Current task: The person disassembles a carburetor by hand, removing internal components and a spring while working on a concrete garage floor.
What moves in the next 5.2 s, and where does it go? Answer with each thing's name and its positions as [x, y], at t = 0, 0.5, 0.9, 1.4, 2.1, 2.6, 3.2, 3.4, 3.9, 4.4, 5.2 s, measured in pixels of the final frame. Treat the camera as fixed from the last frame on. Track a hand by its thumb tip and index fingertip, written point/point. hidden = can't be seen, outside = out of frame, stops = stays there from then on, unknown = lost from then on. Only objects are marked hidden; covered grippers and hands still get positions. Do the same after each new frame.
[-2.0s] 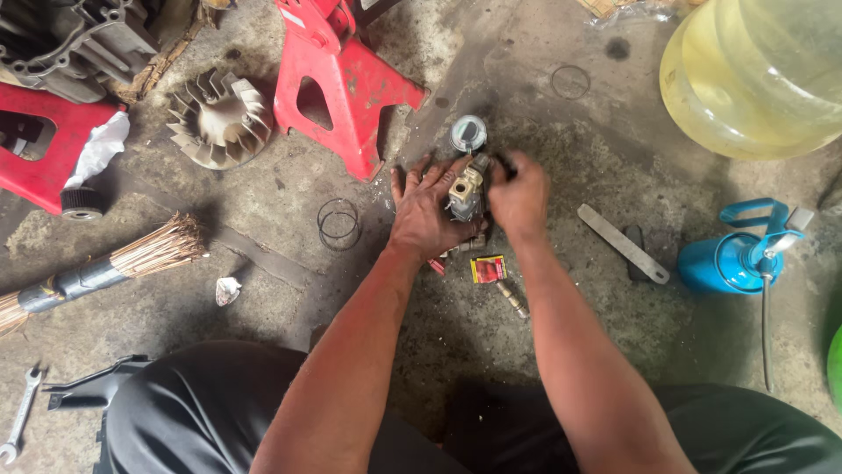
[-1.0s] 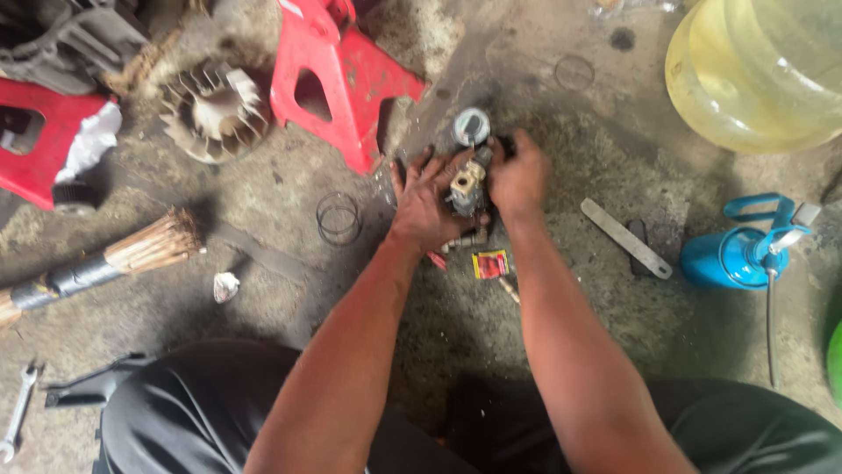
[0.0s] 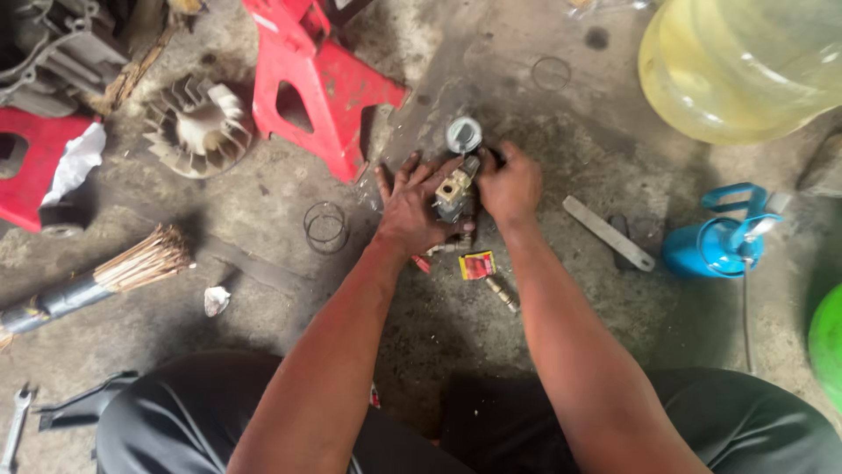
small dark sandpaper piece: [496, 157] [505, 186] [502, 176] [498, 159] [493, 169] [495, 190] [492, 185] [503, 181] [493, 185] [502, 178] [496, 174]
right hand: [489, 160]/[498, 158] [497, 173]/[502, 171] [487, 166]/[494, 165] [491, 161]/[498, 157] [490, 166]/[497, 161] [485, 187]/[498, 174] [487, 183]/[490, 175] [497, 176]/[500, 169] [476, 185]/[481, 178] [491, 171]/[494, 169] [487, 173]/[492, 164]

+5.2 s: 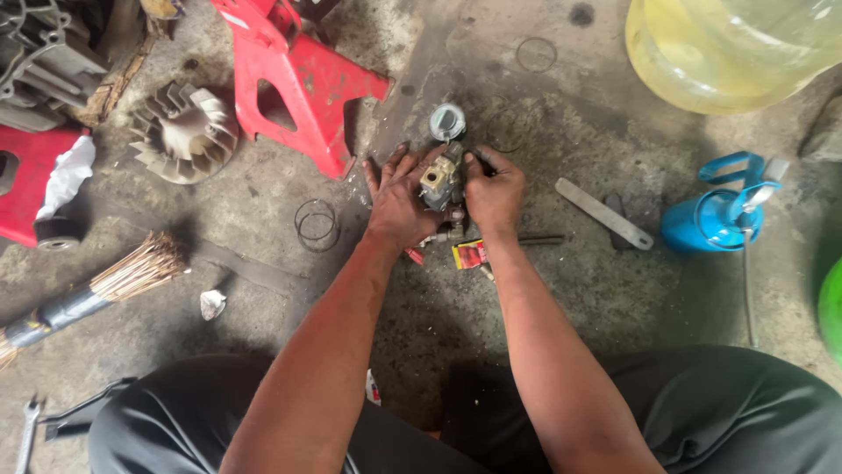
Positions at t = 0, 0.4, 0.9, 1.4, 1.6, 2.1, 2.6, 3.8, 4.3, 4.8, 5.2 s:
small dark sandpaper piece: [483, 165] [480, 181] [484, 181] [482, 168] [482, 158] [481, 182] [483, 160] [480, 169] [484, 142] [473, 155] [480, 148]

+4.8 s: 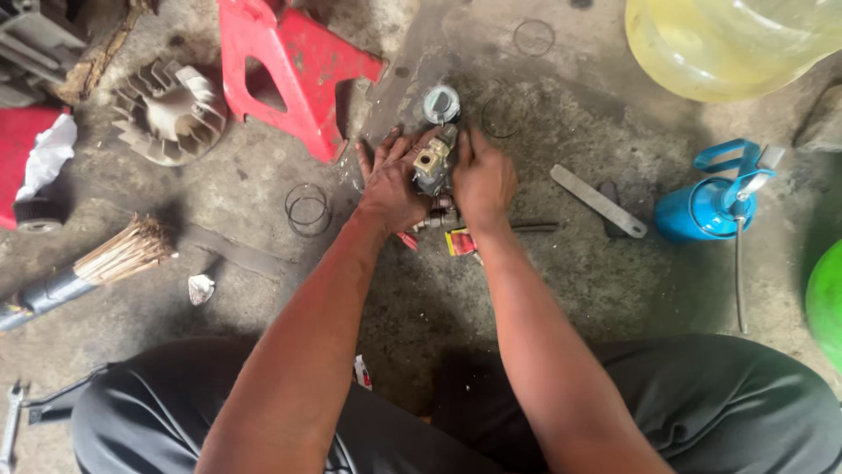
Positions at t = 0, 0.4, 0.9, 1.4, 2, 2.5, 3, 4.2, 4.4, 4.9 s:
small dark sandpaper piece: [468, 138] [475, 132] [472, 135] [502, 151] [477, 172] [475, 177] [472, 171] [483, 160] [467, 163] [493, 160]
right hand: [466, 141]/[471, 125] [470, 135]/[473, 127] [468, 133]/[471, 136] [492, 147]/[493, 137] [469, 153]/[469, 143] [471, 168]/[471, 156] [470, 170]/[469, 155] [491, 171]/[477, 150] [475, 181]/[457, 163] [493, 170]/[477, 145]

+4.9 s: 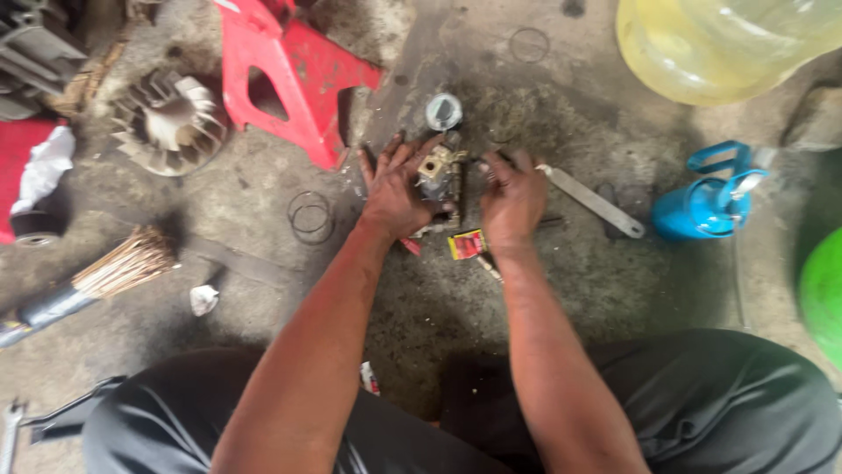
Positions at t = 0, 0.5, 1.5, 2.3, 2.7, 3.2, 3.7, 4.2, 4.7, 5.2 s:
small dark sandpaper piece: [489, 165] [465, 176] [469, 160] [486, 163] [483, 161] [502, 154] [477, 158] [474, 162] [485, 162] [477, 168]
left hand: [451, 215]/[440, 134] [433, 198]/[434, 153] [419, 178]/[433, 161] [426, 181]/[445, 165] [425, 181]/[439, 167] [432, 188]/[451, 161] [457, 203]/[454, 129] [453, 196]/[451, 126] stops
right hand: [489, 174]/[474, 150] [458, 182]/[460, 164] [479, 166]/[474, 154] [490, 165]/[485, 156] [496, 169]/[489, 155] [510, 158]/[507, 147] [479, 173]/[483, 150] [476, 164]/[468, 153] [477, 160]/[483, 150] [473, 164]/[473, 151]

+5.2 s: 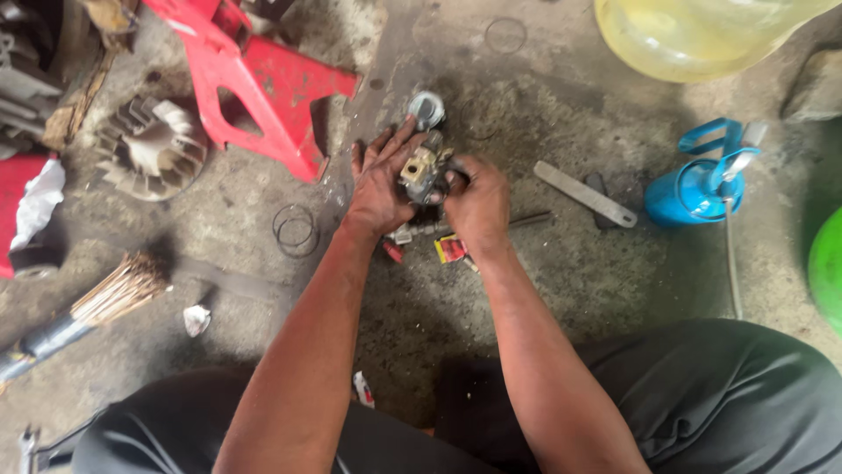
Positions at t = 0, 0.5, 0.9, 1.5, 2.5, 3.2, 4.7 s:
metal carburetor assembly with gauge: [424, 176] [421, 178] [425, 175] [421, 173] [369, 172] [385, 176] [390, 178]
small dark sandpaper piece: [455, 175] [456, 179] [459, 173] [473, 150] [411, 177] [417, 175] [402, 137]
left hand: [431, 206]/[428, 136] [434, 208]/[426, 136] [434, 205]/[426, 136] [433, 212]/[418, 132] [353, 145]/[327, 125] [371, 202]/[388, 137] [370, 198]/[387, 133]
right hand: [451, 171]/[450, 158] [456, 176]/[454, 160] [456, 174]/[453, 160] [471, 149]/[474, 145] [409, 175]/[403, 168] [419, 169]/[426, 151] [403, 138]/[403, 131]

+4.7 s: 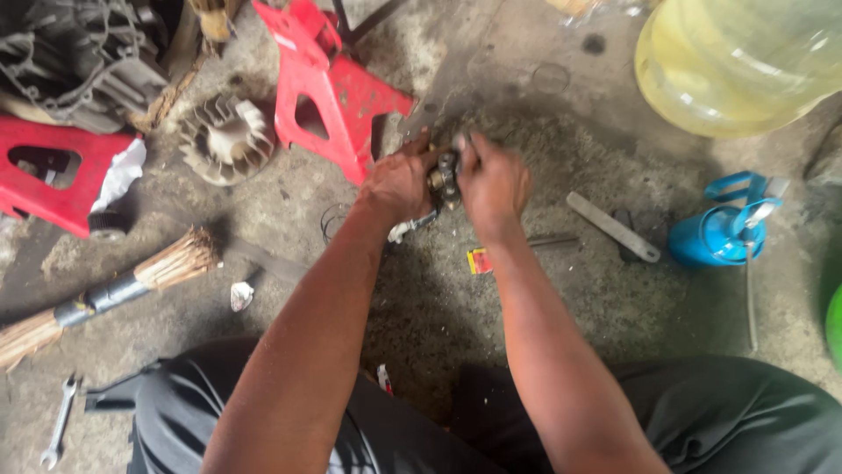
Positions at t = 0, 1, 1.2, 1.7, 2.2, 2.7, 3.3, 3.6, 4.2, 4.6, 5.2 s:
small dark sandpaper piece: [462, 144] [465, 160] [464, 136] [455, 205] [471, 153] [457, 166] [462, 141] [465, 150] [486, 150] [471, 158] [474, 155]
right hand: [464, 145]/[463, 139] [465, 155]/[470, 140] [469, 149]/[473, 131] [462, 173]/[470, 162] [468, 170]/[468, 158] [462, 146]/[463, 133] [464, 151]/[468, 144] [470, 162]/[470, 141] [478, 163]/[476, 150] [467, 182]/[464, 154] [474, 174]/[470, 149]

